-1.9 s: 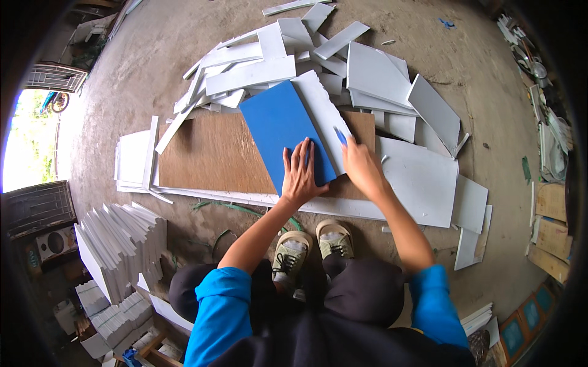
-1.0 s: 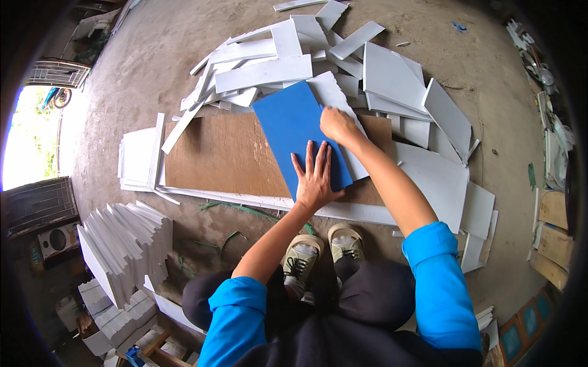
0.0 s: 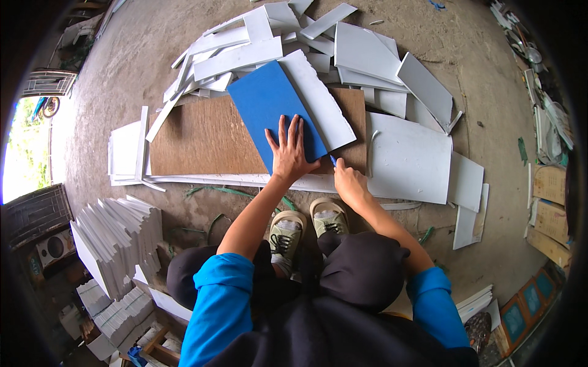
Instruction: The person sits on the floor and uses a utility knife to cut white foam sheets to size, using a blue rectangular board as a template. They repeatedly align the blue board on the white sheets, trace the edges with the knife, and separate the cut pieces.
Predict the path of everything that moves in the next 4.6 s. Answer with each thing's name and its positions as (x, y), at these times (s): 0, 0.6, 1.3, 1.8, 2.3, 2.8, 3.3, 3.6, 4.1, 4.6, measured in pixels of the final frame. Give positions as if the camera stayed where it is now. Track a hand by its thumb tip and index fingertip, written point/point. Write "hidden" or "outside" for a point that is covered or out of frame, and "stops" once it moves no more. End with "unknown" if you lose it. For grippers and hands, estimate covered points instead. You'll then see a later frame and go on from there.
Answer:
blue utility knife: (334, 161) (287, 67) (303, 102) (332, 159) (342, 96) (328, 70) (421, 55) (460, 69) (421, 124) (383, 97)
white foam sheet: (316, 101) (316, 101) (316, 101) (316, 101) (316, 101) (312, 100) (327, 116) (335, 191) (286, 176) (297, 177)
blue rectangular template board: (277, 117) (276, 116) (274, 117) (275, 117) (272, 118) (271, 114) (218, 133) stops
left hand: (318, 163)/(299, 121) (320, 168)/(301, 124) (320, 166)/(300, 122) (317, 163)/(299, 121) (316, 164)/(302, 122) (313, 165)/(313, 133) (292, 84)/(247, 40) (322, 86)/(299, 50) (300, 84)/(289, 55) (316, 64)/(305, 50)
right hand: (337, 171)/(342, 168) (292, 73)/(295, 72) (307, 108)/(311, 108) (336, 167)/(340, 166) (337, 100)/(346, 101) (311, 71)/(324, 66) (384, 49)/(405, 45) (430, 65)/(448, 64) (413, 129)/(431, 91) (379, 107)/(391, 110)

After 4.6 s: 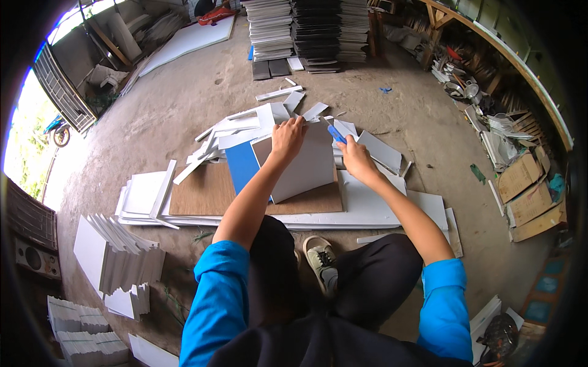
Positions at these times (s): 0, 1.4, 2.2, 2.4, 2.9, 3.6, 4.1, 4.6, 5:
blue utility knife: (340, 139) (321, 143) (320, 140) (322, 146) (321, 146) (320, 146) (322, 151) (317, 154) (317, 156)
left hand: (306, 128)/(301, 122) (307, 130)/(302, 127) (307, 139)/(307, 130) (306, 139)/(305, 131) (303, 140)/(305, 129) (315, 134)/(310, 129) (315, 135)/(311, 129) (316, 141)/(307, 133) (314, 142)/(307, 133)
right hand: (338, 143)/(346, 147) (318, 146)/(327, 150) (317, 141)/(324, 145) (319, 149)/(325, 155) (320, 150)/(326, 157) (318, 150)/(325, 155) (323, 156)/(324, 158) (318, 154)/(322, 154) (318, 157)/(323, 159)

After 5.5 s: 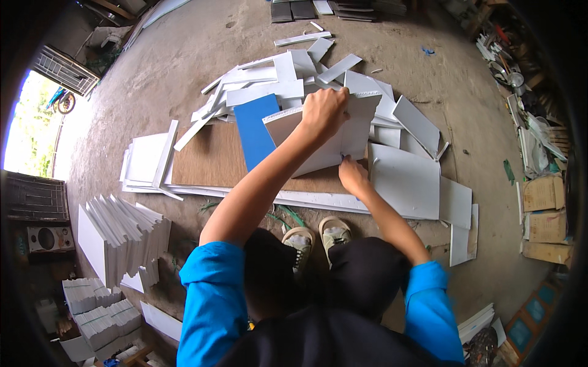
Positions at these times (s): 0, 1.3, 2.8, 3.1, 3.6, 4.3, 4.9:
blue utility knife: (345, 161) (367, 164) hidden hidden hidden (355, 164) (355, 164)
white foam sheet: (329, 142) (297, 112) (85, 245) (93, 237) (89, 242) stops
left hand: (348, 116)/(339, 99) (296, 79)/(281, 67) (98, 286)/(98, 283) (99, 272)/(103, 274) (97, 277)/(103, 283) (194, 179)/(158, 168) (263, 157)/(245, 135)
right hand: (345, 164)/(347, 162) (362, 165)/(365, 166) (99, 241)/(113, 239) (92, 225)/(99, 203) (96, 230)/(99, 209) (294, 96)/(299, 88) (322, 129)/(317, 126)

